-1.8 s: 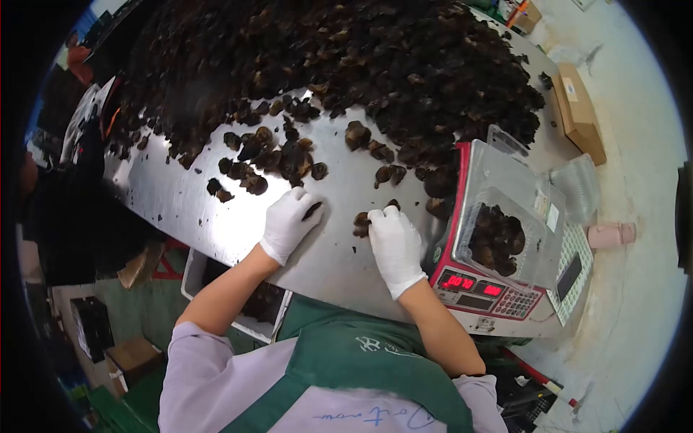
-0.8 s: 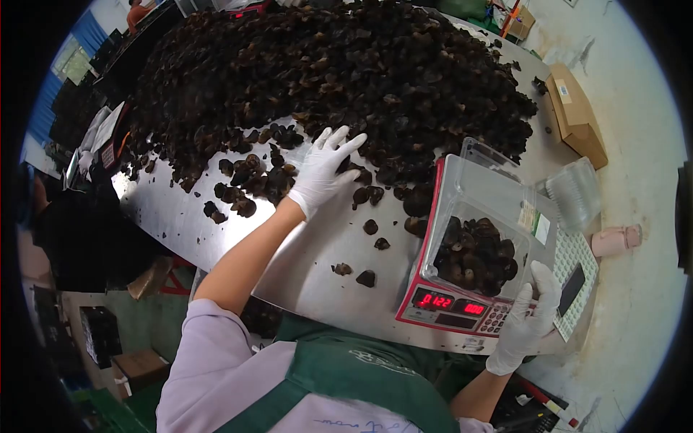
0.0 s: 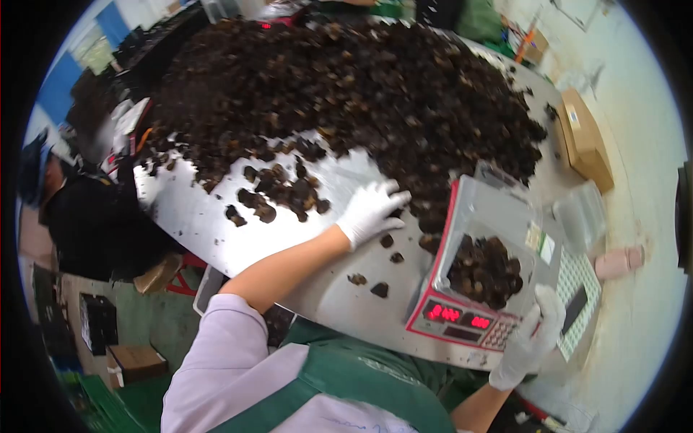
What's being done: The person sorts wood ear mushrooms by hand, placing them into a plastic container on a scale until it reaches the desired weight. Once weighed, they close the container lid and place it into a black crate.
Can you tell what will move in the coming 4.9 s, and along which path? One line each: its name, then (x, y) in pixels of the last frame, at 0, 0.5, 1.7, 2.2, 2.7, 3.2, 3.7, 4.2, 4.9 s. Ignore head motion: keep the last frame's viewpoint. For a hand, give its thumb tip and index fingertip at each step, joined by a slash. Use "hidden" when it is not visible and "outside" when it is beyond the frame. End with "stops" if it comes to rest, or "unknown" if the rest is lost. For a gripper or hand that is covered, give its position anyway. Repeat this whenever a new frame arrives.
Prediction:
handful of wood ear mushrooms: (394, 208) (438, 214) (500, 250) hidden hidden hidden hidden hidden hidden
left hand: (397, 221)/(406, 196) (456, 220)/(469, 209) (454, 260)/(473, 235) (434, 215)/(442, 206) (428, 186)/(434, 173) (518, 282)/(540, 268) (449, 218)/(457, 204) (504, 241)/(509, 234) (416, 235)/(421, 222)
right hand: (537, 308)/(541, 290) (540, 321)/(549, 307) (522, 313)/(529, 299) (527, 306)/(536, 285) (542, 311)/(547, 296) (527, 311)/(540, 294) (523, 301)/(526, 291) (546, 306)/(548, 296) (560, 281)/(556, 267)

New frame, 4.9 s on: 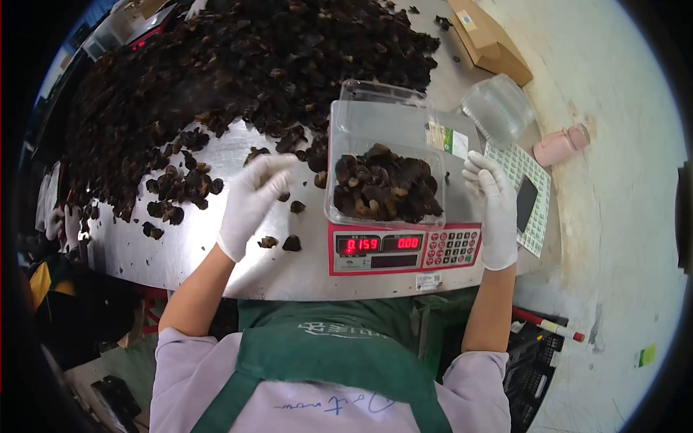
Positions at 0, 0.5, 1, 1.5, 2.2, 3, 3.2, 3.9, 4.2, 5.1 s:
clear plastic clamshell container: (387, 165) (387, 165) (387, 165) (387, 165) (388, 186) (519, 310) (532, 383) hidden hidden hidden
dark wood ear mushroom: hidden (319, 160) (367, 142) (377, 158) hidden hidden hidden hidden hidden hidden
left hand: (289, 175)/(293, 161) (317, 170)/(315, 153) (361, 151)/(365, 129) (280, 188)/(288, 177) (330, 213)/(335, 204) (450, 340)/(460, 293) (436, 134)/(445, 108) (433, 362)/(466, 341) (311, 272)/(325, 249) (309, 117)/(309, 101)
right hand: (482, 172)/(472, 159) (489, 193)/(479, 179) (482, 194)/(474, 181) (488, 180)/(477, 171) (440, 221)/(442, 206) (537, 338)/(539, 308) (542, 395)/(545, 385) (547, 184)/(546, 168) (497, 123)/(499, 120) (376, 242)/(385, 210)

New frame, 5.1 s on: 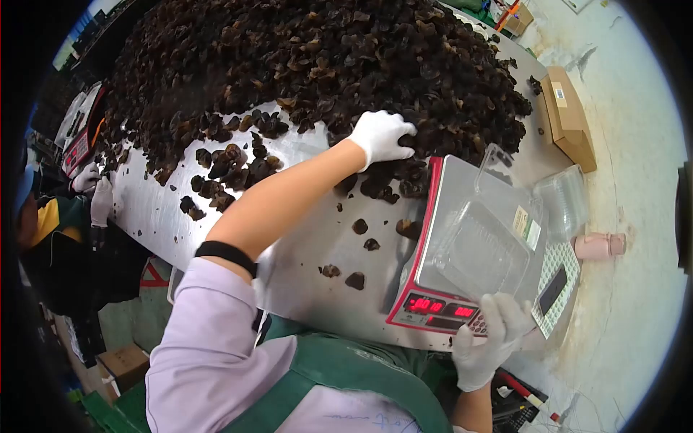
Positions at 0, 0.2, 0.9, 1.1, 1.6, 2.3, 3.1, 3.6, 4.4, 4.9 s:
handful of wood ear mushrooms: (405, 141) (360, 188) (254, 211) (254, 211) hidden hidden hidden hidden hidden hidden
small brown wood ear mushroom: hidden hidden hidden hidden (235, 253) (235, 253) (235, 253) (253, 253) (259, 260) (252, 262)
left hand: (408, 153)/(411, 133) (358, 196)/(368, 175) (220, 229)/(214, 209) (228, 245)/(224, 228) (290, 266)/(292, 249) (214, 202)/(182, 175) (258, 241)/(253, 228) (254, 254)/(249, 237) (254, 265)/(252, 246) (250, 274)/(237, 244)
right hand: (457, 319)/(479, 297) (370, 332)/(358, 320) (310, 232)/(305, 206) (326, 254)/(322, 248) (294, 244)/(287, 219) (270, 271)/(286, 215) (275, 258)/(273, 231) (257, 259)/(260, 252) (261, 259)/(264, 263) (262, 261)/(264, 267)

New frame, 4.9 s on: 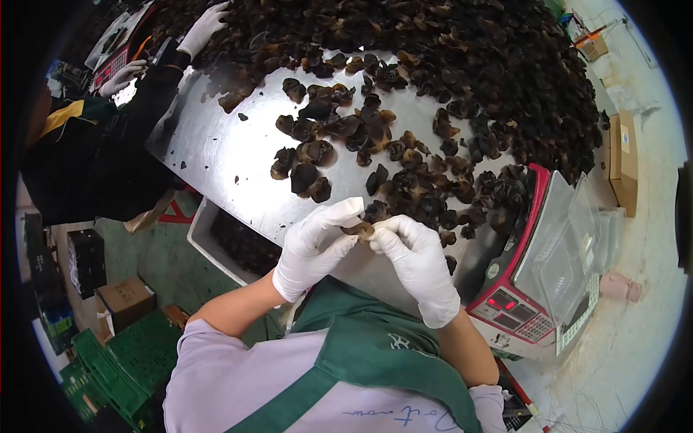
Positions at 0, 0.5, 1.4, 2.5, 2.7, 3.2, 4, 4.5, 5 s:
clear plastic clamshell container: (563, 249) (563, 249) (563, 249) (579, 266) (568, 254) stops
small brown wood ear mushroom: (361, 231) (346, 215) hidden hidden hidden hidden hidden hidden hidden
handful of wood ear mushrooms: hidden (320, 134) (395, 188) (583, 285) (573, 280) stops
brown wood ear mushroom: hidden hidden hidden (598, 246) (598, 246) (580, 220) hidden hidden hidden
left hand: (353, 243)/(355, 206) (306, 199)/(294, 161) (404, 166)/(408, 155) (582, 275)/(591, 251) (561, 261)/(573, 252) (579, 227)/(578, 217) (534, 214)/(544, 197) (569, 252)/(579, 243) (493, 163)/(516, 148)
right hand: (377, 232)/(374, 239) (386, 250)/(417, 207) (382, 197)/(426, 148) (577, 314)/(597, 296) (556, 310)/(562, 302) (582, 309)/(587, 303) (587, 310)/(587, 301) (595, 299)/(593, 289) (586, 311)/(584, 301)

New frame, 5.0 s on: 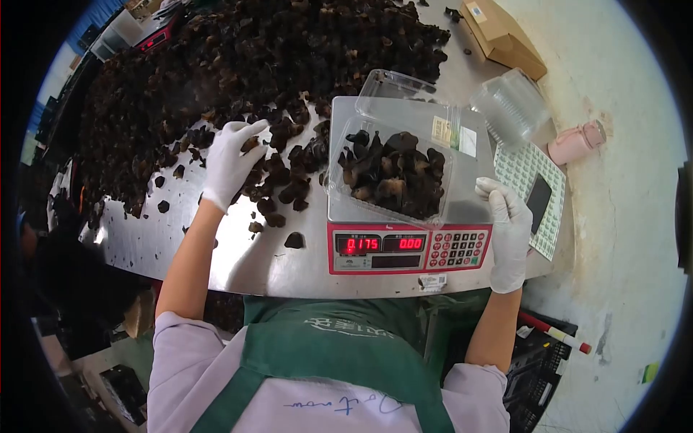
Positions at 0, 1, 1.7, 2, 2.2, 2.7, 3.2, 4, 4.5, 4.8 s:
clear plastic clamshell container: (396, 157) (393, 167) (394, 174) (397, 175) (395, 175) (401, 182) (410, 182) (477, 428) hidden hidden
handful of wood ear mushrooms: (393, 175) (392, 166) (393, 174) (396, 174) (394, 175) (400, 182) (416, 185) (477, 428) hidden hidden
left hand: (257, 144)/(262, 120) (322, 174)/(336, 173) (331, 203)/(337, 187) (333, 207)/(338, 190) (333, 206)/(338, 192) (339, 215)/(337, 198) (355, 252)/(346, 233) (405, 312)/(414, 297) (337, 303)/(353, 289) (253, 290)/(260, 272)
right hand: (491, 191)/(482, 183) (456, 191)/(454, 171) (444, 221)/(445, 216) (445, 224)/(445, 220) (450, 222)/(448, 221) (445, 229)/(449, 224) (485, 239)/(497, 203) (486, 432)/(478, 429) (576, 245)/(576, 230) (514, 112)/(515, 106)

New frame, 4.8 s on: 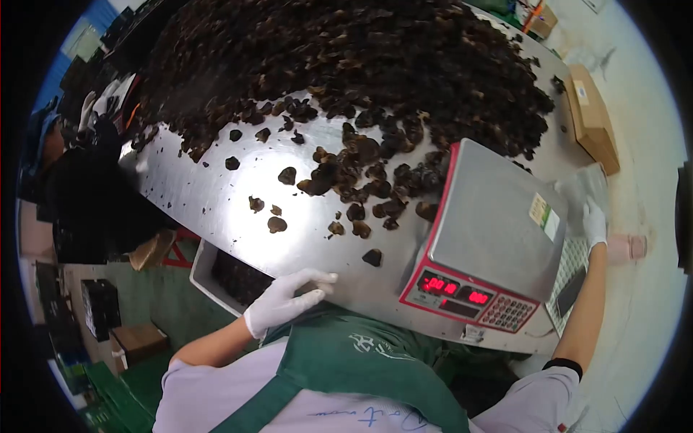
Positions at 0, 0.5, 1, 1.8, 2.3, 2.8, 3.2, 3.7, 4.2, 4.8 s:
clear plastic clamshell container: hidden (587, 194) (617, 194) (484, 217) (491, 213) stops
handful of wood ear mushrooms: (323, 178) (320, 179) (333, 170) (481, 238) (481, 238) (481, 238) (481, 238) (481, 238) (481, 238) hidden
dark wood ear mushroom: (372, 258) (372, 258) (372, 258) (372, 258) (372, 258) (372, 258) (371, 258) (376, 241) (490, 273) hidden
handful of wood ear mushrooms: hidden hidden hidden hidden hidden hidden (346, 150) (346, 150) (378, 147) (513, 224)
left hand: (320, 294)/(333, 278) (314, 194)/(312, 166) (333, 183)/(338, 174) (441, 231)/(446, 215) (315, 120)/(312, 120) (234, 234)/(230, 223) (277, 227)/(257, 199) (277, 195)/(279, 185) (367, 161)/(384, 146) (490, 252)/(517, 236)
right hand: (584, 203)/(586, 197) (593, 212)/(594, 210) (624, 209)/(624, 207) (483, 301)/(501, 279) (445, 299)/(453, 275) (348, 225)/(350, 201) (371, 264)/(373, 242) (373, 246)/(367, 225) (480, 278)/(486, 241) (477, 291)/(494, 276)

